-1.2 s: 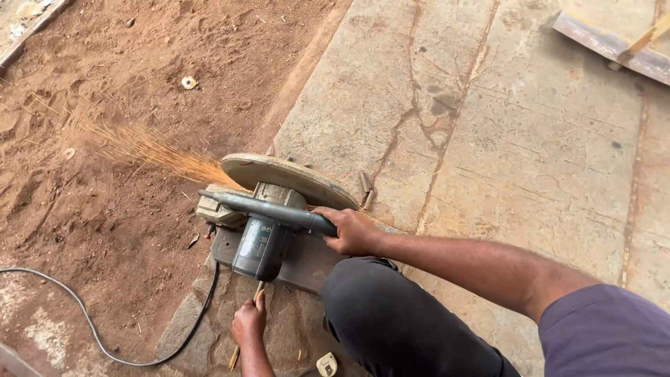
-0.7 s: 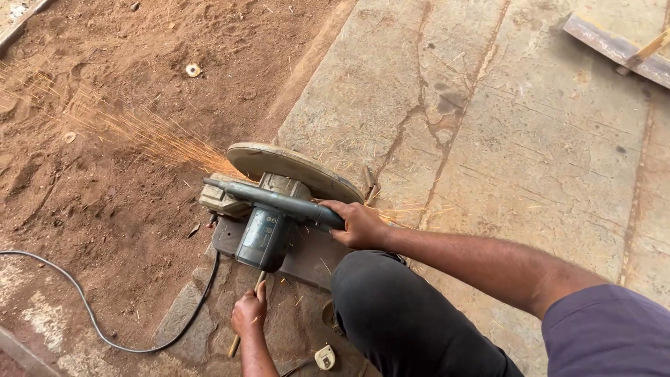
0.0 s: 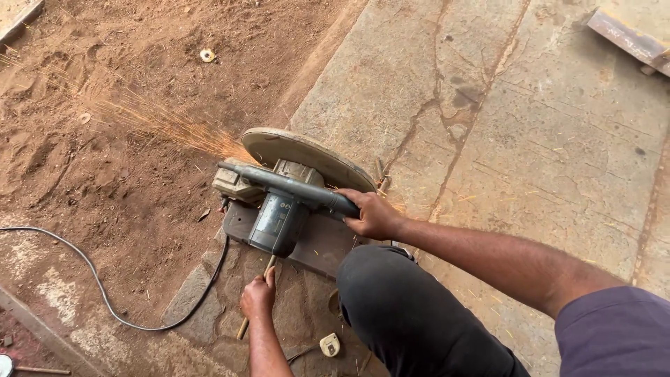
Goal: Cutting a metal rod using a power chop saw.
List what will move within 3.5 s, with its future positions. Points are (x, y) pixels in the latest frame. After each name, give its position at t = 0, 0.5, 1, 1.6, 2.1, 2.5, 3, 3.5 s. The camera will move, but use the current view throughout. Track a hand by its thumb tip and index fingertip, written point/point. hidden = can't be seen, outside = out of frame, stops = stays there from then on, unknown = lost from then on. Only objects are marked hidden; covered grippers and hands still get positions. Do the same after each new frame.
power chop saw: (292, 188) (290, 187) (291, 187) (283, 181) (278, 179) stops
right hand: (346, 220)/(335, 190) (346, 219)/(335, 189) (345, 214)/(337, 186) (343, 211)/(335, 184) stops

